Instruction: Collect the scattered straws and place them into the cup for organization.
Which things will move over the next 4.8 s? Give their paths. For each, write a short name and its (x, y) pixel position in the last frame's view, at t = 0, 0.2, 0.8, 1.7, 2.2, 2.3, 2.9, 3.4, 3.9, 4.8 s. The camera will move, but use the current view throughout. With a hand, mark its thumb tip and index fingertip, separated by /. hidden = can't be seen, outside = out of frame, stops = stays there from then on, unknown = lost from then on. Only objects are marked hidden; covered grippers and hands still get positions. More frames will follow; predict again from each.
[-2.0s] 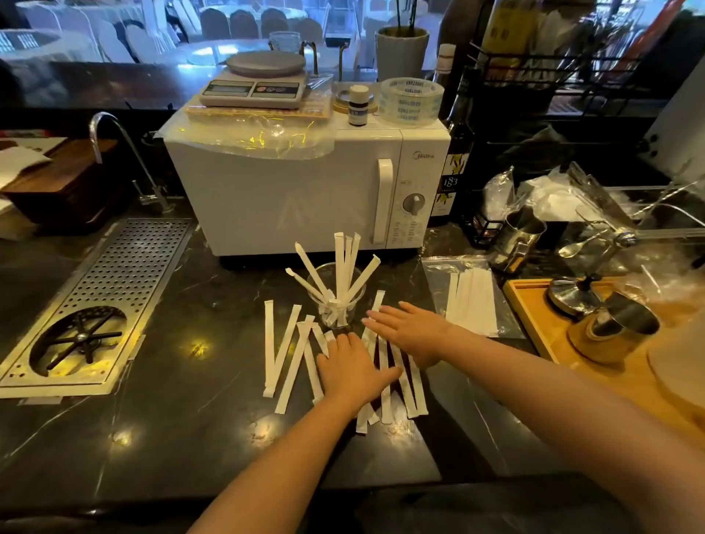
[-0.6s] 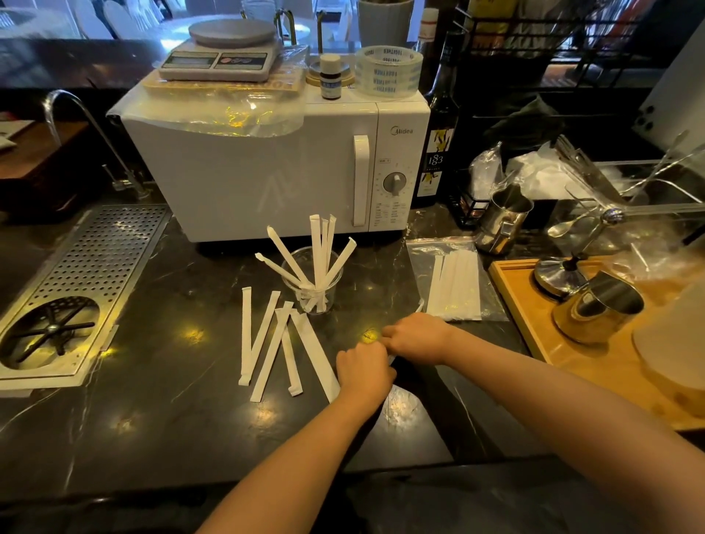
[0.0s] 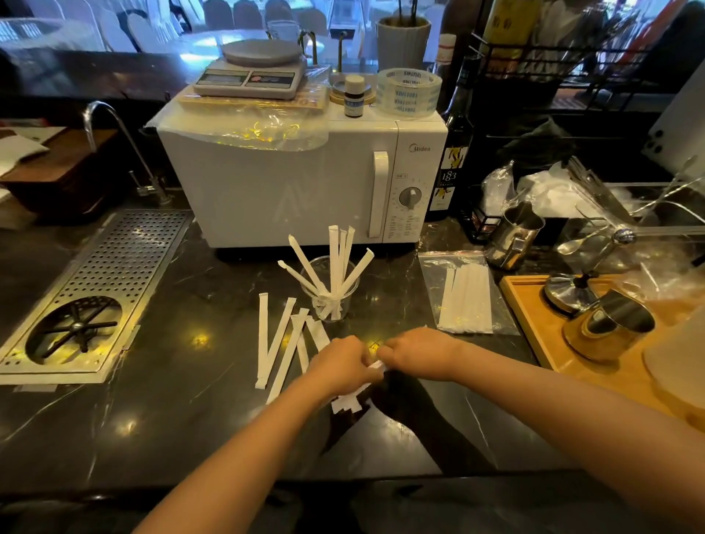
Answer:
bunch of white paper-wrapped straws: (368, 377) (338, 356) (259, 313) (186, 363) (206, 375) (204, 376) (174, 382) (153, 378) (164, 362) (188, 310)
bunch of white paper-wrapped straws: (289, 346) (289, 346) (289, 346) (289, 346) (285, 355) (282, 355) (261, 354) (251, 357) (253, 351) (175, 291)
left hand: (383, 370)/(369, 380) (359, 323)/(362, 344) (294, 288)/(304, 278) (205, 309)/(213, 332) (235, 337)/(241, 346) (232, 340)/(238, 347) (202, 341)/(193, 356) (184, 337)/(171, 353) (198, 327)/(189, 340) (187, 268)/(227, 277)
right hand: (397, 363)/(384, 355) (385, 351)/(374, 343) (269, 332)/(270, 346) (275, 342)/(290, 318) (284, 355)/(329, 340) (279, 355)/(328, 338) (238, 343)/(292, 324) (253, 340)/(263, 329) (248, 346)/(263, 335) (184, 293)/(196, 290)

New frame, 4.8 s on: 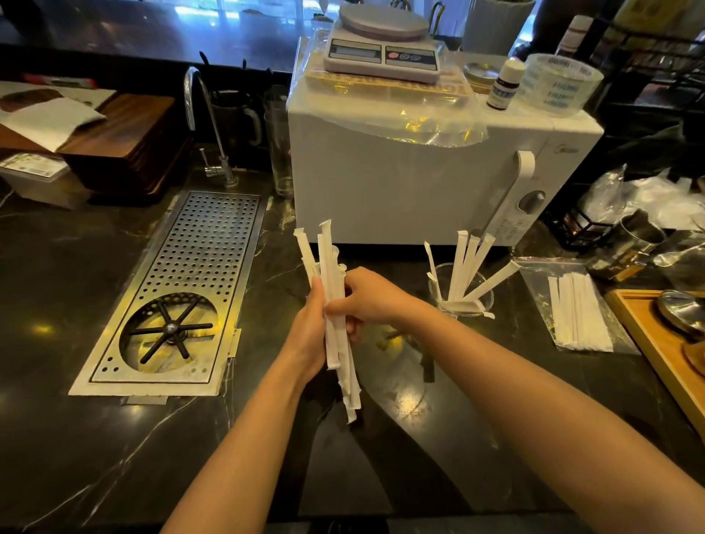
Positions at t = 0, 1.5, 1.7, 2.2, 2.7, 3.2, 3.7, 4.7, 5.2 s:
bunch of white paper-wrapped straws: (329, 325) (360, 301) (356, 306) (364, 290) (487, 191) (497, 243) (490, 267) (486, 276) (486, 276)
bunch of white paper-wrapped straws: (336, 308) (365, 297) (361, 303) (370, 287) (499, 189) (507, 242) (500, 266) (494, 278) (494, 278)
left hand: (321, 275)/(357, 285) (359, 302)/(376, 311) (365, 326)/(368, 296) (365, 311)/(372, 288) (491, 214)/(492, 187) (501, 248)/(494, 228) (492, 258)/(486, 236) (481, 251)/(468, 212) (603, 238)/(602, 189)
right hand: (321, 304)/(325, 299) (333, 300)/(339, 263) (330, 310)/(341, 266) (340, 271)/(338, 274) (470, 145)/(461, 155) (484, 197)/(484, 198) (483, 220)/(482, 201) (482, 270)/(478, 215) (590, 258)/(631, 194)

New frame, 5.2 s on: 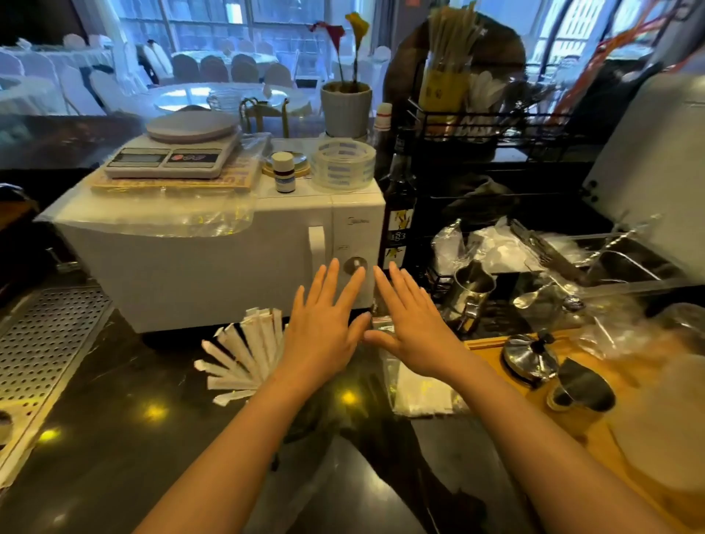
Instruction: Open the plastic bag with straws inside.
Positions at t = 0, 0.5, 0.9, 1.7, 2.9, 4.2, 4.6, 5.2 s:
clear plastic zip bag: (422, 380) (413, 361) (413, 363) (410, 365) (396, 385) (396, 399) (400, 407) (398, 408)
pack of white paper-wrapped straws: (424, 388) (421, 371) (421, 372) (413, 374) (402, 394) (389, 422) (391, 430) (391, 433)
left hand: (367, 307)/(360, 260) (407, 360)/(382, 329) (404, 368)/(374, 348) (402, 362)/(406, 363) (385, 353)/(387, 361) (422, 341)/(421, 379) (426, 351)/(424, 379) (418, 344)/(421, 377)
right hand: (360, 328)/(382, 263) (414, 367)/(440, 328) (428, 373)/(453, 356) (426, 375)/(429, 376) (429, 355)/(436, 355) (397, 360)/(400, 373) (413, 356)/(402, 378) (417, 352)/(407, 375)

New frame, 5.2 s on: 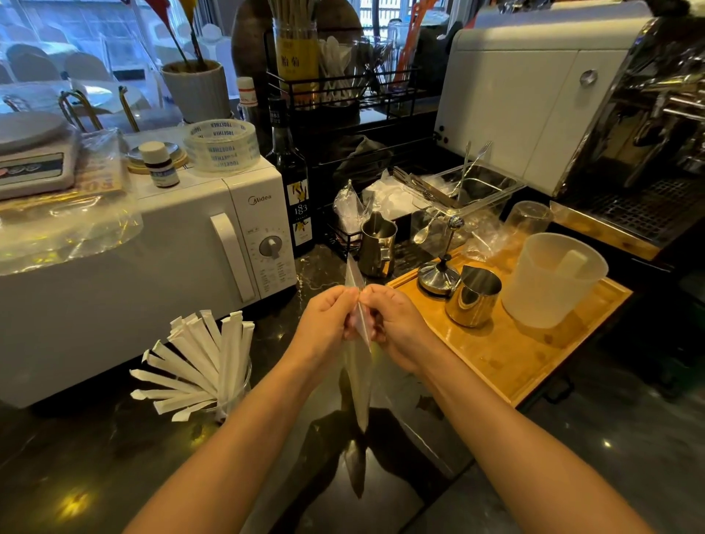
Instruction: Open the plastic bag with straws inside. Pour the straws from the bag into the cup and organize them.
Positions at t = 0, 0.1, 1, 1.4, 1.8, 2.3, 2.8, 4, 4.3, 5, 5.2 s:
clear plastic zip bag: (358, 347) (359, 348) (349, 340) (343, 328) (352, 337) (366, 296) (265, 309) (171, 299) (178, 313) (172, 285) (168, 255)
pack of white paper-wrapped straws: (359, 369) (361, 370) (347, 351) (334, 340) (343, 350) (357, 294) (257, 297) (176, 291) (196, 334) (212, 355) (212, 355)
left hand: (357, 286)/(370, 310) (359, 288)/(372, 310) (311, 290)/(310, 307) (335, 279)/(329, 293) (377, 282)/(367, 291) (338, 249)/(321, 232) (273, 282)/(284, 283) (177, 304)/(176, 284) (186, 321)/(187, 290) (171, 283)/(177, 254) (161, 261)/(170, 235)
right hand: (357, 295)/(358, 314) (358, 296)/(359, 314) (409, 305)/(415, 318) (398, 325)/(401, 316) (372, 338)/(355, 308) (388, 302)/(386, 280) (282, 331)/(271, 276) (181, 316)/(177, 287) (186, 333)/(183, 304) (179, 292)/(175, 279) (173, 272)/(168, 260)

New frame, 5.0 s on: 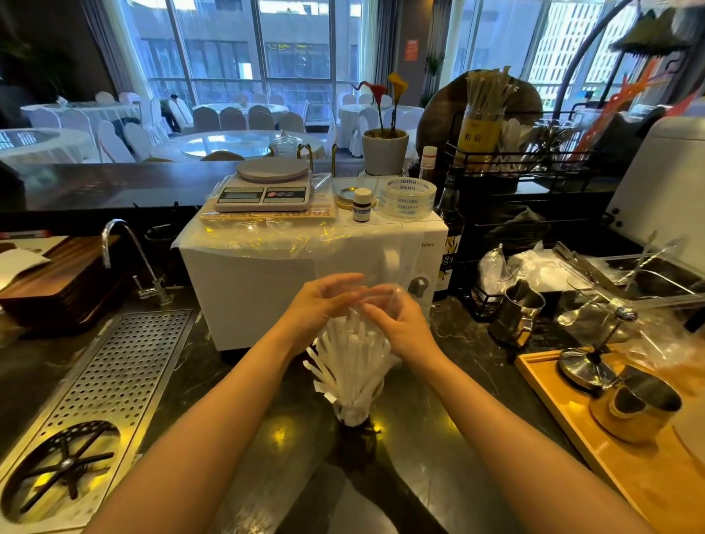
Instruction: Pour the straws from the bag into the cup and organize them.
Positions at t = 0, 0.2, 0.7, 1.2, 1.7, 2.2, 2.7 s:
clear plastic zip bag: (361, 295) (368, 272) (388, 236) (466, 266) (487, 338) (473, 387) (468, 386)
left hand: (360, 293)/(366, 273) (362, 276)/(368, 258) (374, 211)/(384, 205) (443, 248)/(454, 242) (453, 356)/(466, 376) (445, 406)/(439, 375) (443, 409)/(441, 376)
right hand: (362, 302)/(365, 291) (365, 286)/(366, 276) (396, 236)/(409, 221) (496, 270)/(491, 276) (522, 343)/(524, 361) (498, 376)/(503, 379) (515, 413)/(508, 389)

